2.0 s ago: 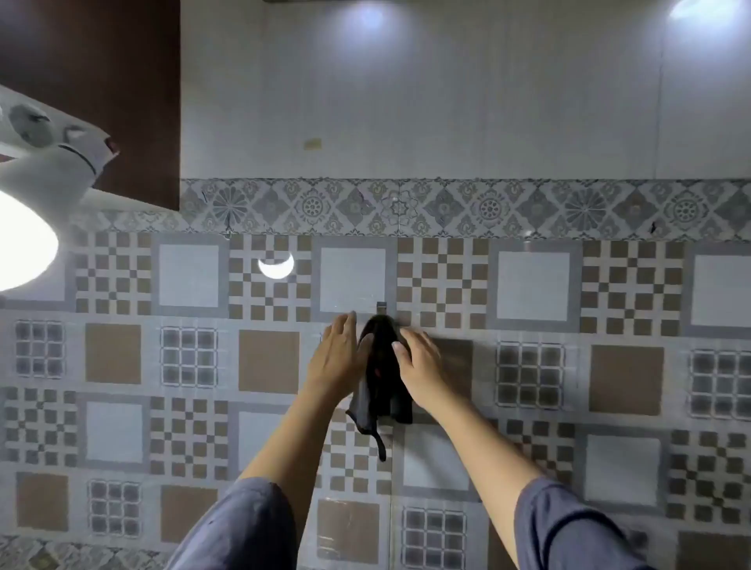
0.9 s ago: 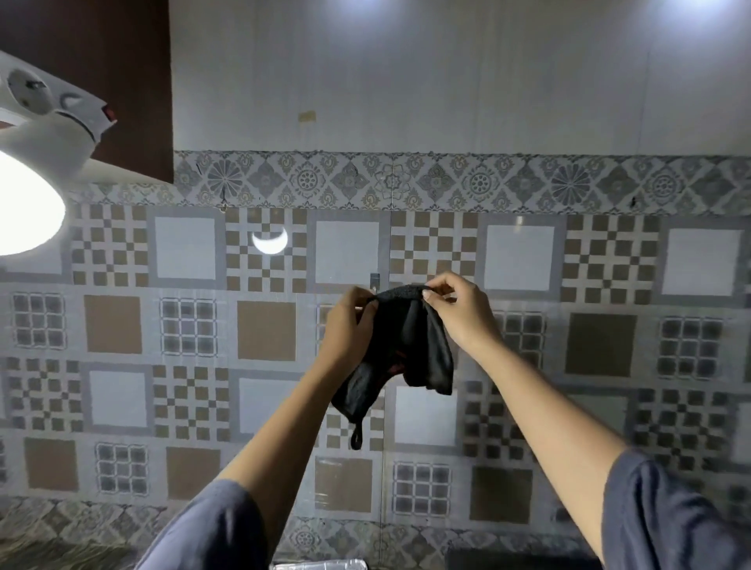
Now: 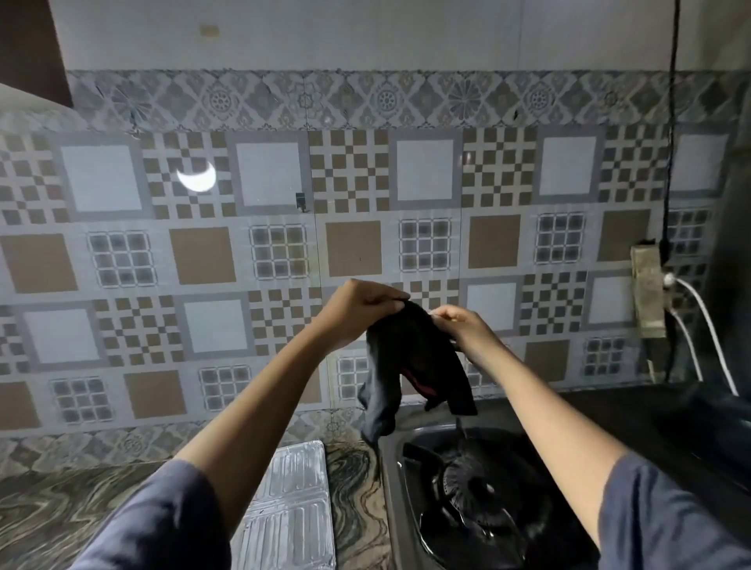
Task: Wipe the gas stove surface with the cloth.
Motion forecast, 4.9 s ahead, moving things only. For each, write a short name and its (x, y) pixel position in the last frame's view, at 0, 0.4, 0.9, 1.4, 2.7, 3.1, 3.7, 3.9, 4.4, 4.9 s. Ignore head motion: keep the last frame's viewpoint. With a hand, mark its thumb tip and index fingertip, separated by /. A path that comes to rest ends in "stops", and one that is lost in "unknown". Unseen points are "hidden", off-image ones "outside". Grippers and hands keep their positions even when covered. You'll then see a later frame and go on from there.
dark gray cloth with red stripe: (411, 358) (386, 375) (370, 380) (400, 386) (466, 350) (452, 360) (438, 366) (421, 356) (424, 417) (409, 432)
left hand: (400, 302)/(406, 291) (383, 300)/(385, 300) (348, 304)/(357, 300) (382, 349)/(384, 351) (448, 309)/(437, 285) (429, 313)/(419, 298) (411, 330)/(409, 324) (402, 337)/(400, 332) (398, 408)/(399, 407) (386, 425)/(387, 422)
right hand: (424, 315)/(420, 324) (407, 331)/(401, 333) (387, 361)/(388, 357) (429, 321)/(416, 320) (494, 301)/(503, 291) (472, 315)/(468, 308) (446, 322)/(440, 318) (435, 326)/(429, 318) (434, 389)/(431, 388) (400, 423)/(385, 415)

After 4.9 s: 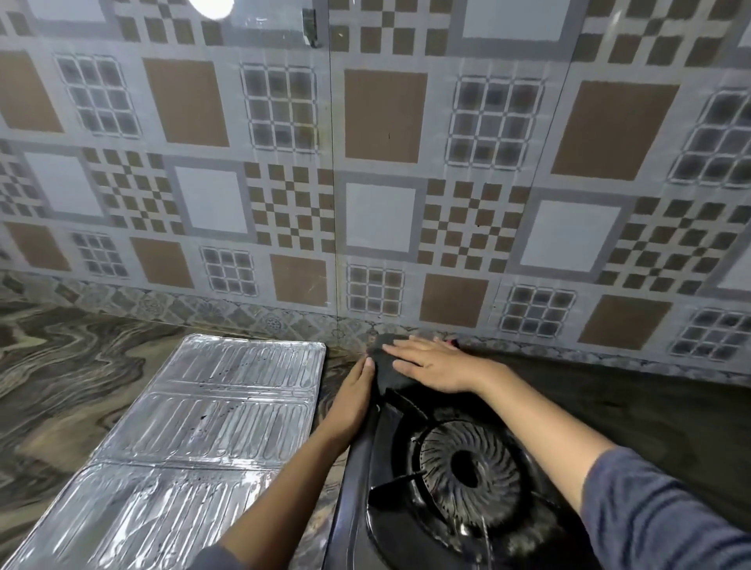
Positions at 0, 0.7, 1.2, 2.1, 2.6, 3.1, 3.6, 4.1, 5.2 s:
dark gray cloth with red stripe: (408, 368) (428, 358) (466, 365) (481, 364) (536, 371) (607, 376) (700, 386) outside (660, 394)
left hand: (377, 358)/(383, 353) (385, 354)/(377, 336) (405, 345)/(395, 329) (433, 339)/(431, 340) (472, 345)/(464, 351) (512, 348)/(498, 356) (547, 353)/(535, 363) (552, 355)/(541, 364) (545, 367)/(541, 351)
right hand: (393, 361)/(383, 345) (431, 350)/(421, 331) (445, 343)/(439, 331) (467, 352)/(449, 334) (525, 356)/(507, 341) (602, 364)/(583, 352) (689, 369)/(673, 363) outside (628, 369)/(631, 355)

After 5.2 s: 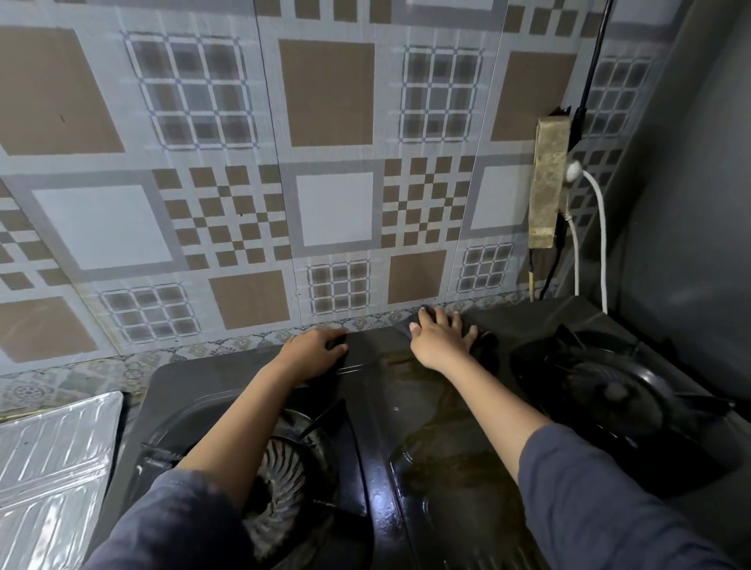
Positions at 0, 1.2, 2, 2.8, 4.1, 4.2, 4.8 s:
dark gray cloth with red stripe: (444, 336) (464, 328) (531, 307) (472, 329) (438, 375) (445, 372) (445, 383)
left hand: (345, 345)/(345, 328) (352, 341)/(353, 325) (361, 335)/(361, 322) (376, 348)/(371, 325) (395, 393)/(383, 383) (396, 393)/(383, 389) (392, 410)/(386, 385)
right hand: (415, 323)/(421, 307) (461, 330)/(439, 315) (511, 309)/(529, 291) (459, 330)/(447, 306) (429, 372)/(413, 352) (440, 368)/(426, 348) (441, 377)/(428, 354)

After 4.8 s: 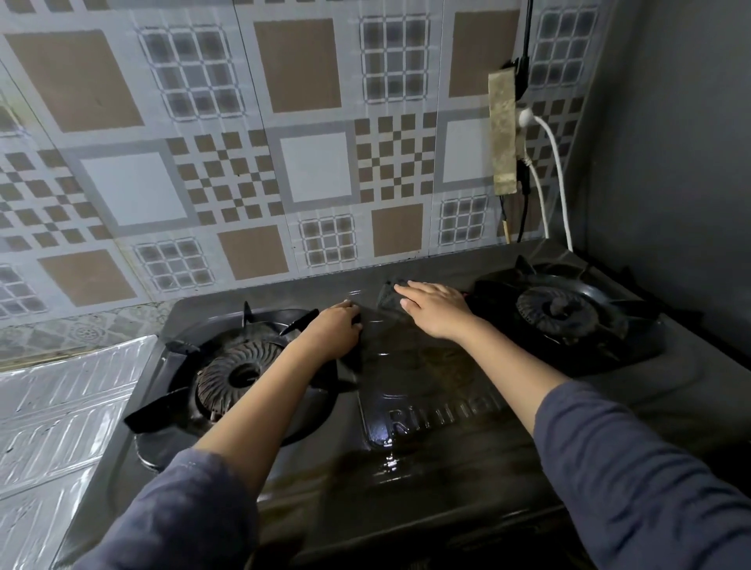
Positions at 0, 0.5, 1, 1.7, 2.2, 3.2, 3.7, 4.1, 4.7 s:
dark gray cloth with red stripe: (408, 304) (398, 316) (385, 331) (390, 345) (424, 349) (467, 372) (401, 367) (387, 370) (377, 391)
left hand: (358, 320)/(357, 306) (357, 343)/(353, 315) (348, 357)/(349, 322) (340, 363)/(347, 337) (361, 368)/(359, 353) (378, 395)/(366, 359) (368, 409)/(357, 371) (363, 417)/(356, 377) (350, 438)/(350, 396)
right hand: (402, 296)/(396, 283) (392, 311)/(383, 296) (379, 327)/(365, 313) (382, 344)/(361, 333) (423, 346)/(406, 327) (438, 352)/(423, 327) (385, 357)/(368, 336) (374, 364)/(347, 351) (375, 387)/(350, 371)

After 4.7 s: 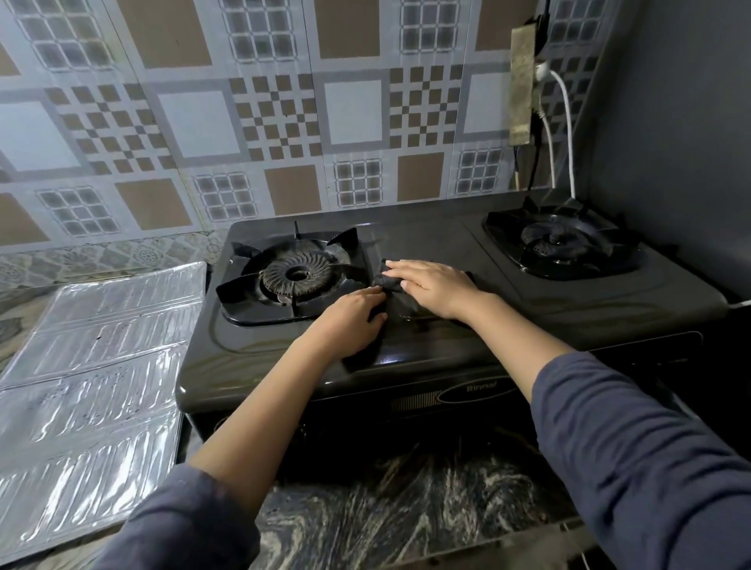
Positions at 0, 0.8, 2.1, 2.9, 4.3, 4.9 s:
dark gray cloth with red stripe: (405, 286) (427, 303) (647, 291) (563, 306) (440, 324) (411, 331)
left hand: (386, 311)/(384, 286) (380, 306)/(384, 298) (488, 282)/(487, 269) (422, 297)/(417, 282) (368, 330)/(356, 294) (338, 388)/(323, 307)
right hand: (404, 280)/(383, 271) (430, 302)/(409, 288) (653, 289)/(643, 280) (556, 295)/(554, 280) (429, 315)/(424, 291) (392, 319)/(396, 293)

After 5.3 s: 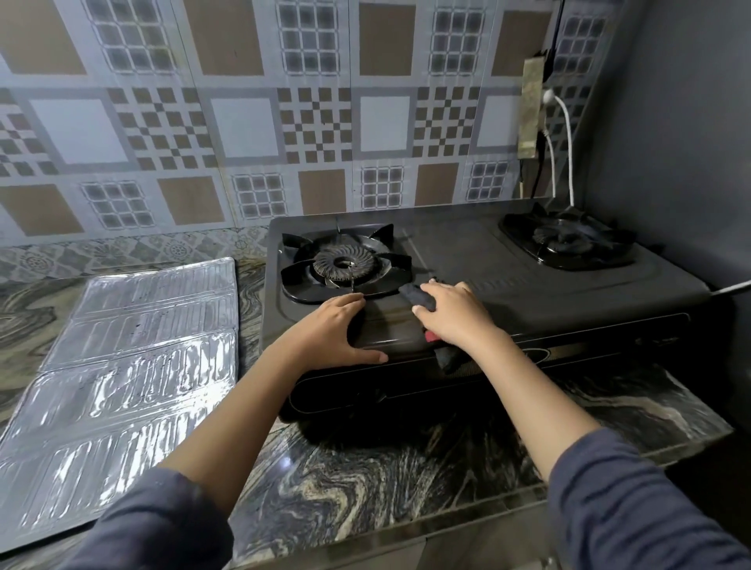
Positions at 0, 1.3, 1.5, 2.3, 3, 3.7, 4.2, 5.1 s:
dark gray cloth with red stripe: (432, 315) (366, 334) (348, 338) (294, 342) (288, 374) (357, 351) (356, 348) (260, 342)
left hand: (388, 357)/(366, 293) (320, 367)/(277, 298) (319, 368)/(269, 303) (303, 384)/(275, 362) (305, 392)/(269, 378) (301, 398)/(272, 375) (295, 402)/(272, 374) (256, 400)/(263, 380)
right hand: (417, 303)/(424, 288) (354, 322)/(365, 302) (336, 328)/(343, 308) (277, 333)/(262, 308) (272, 384)/(247, 372) (343, 342)/(344, 318) (346, 330)/(353, 319) (253, 323)/(263, 321)

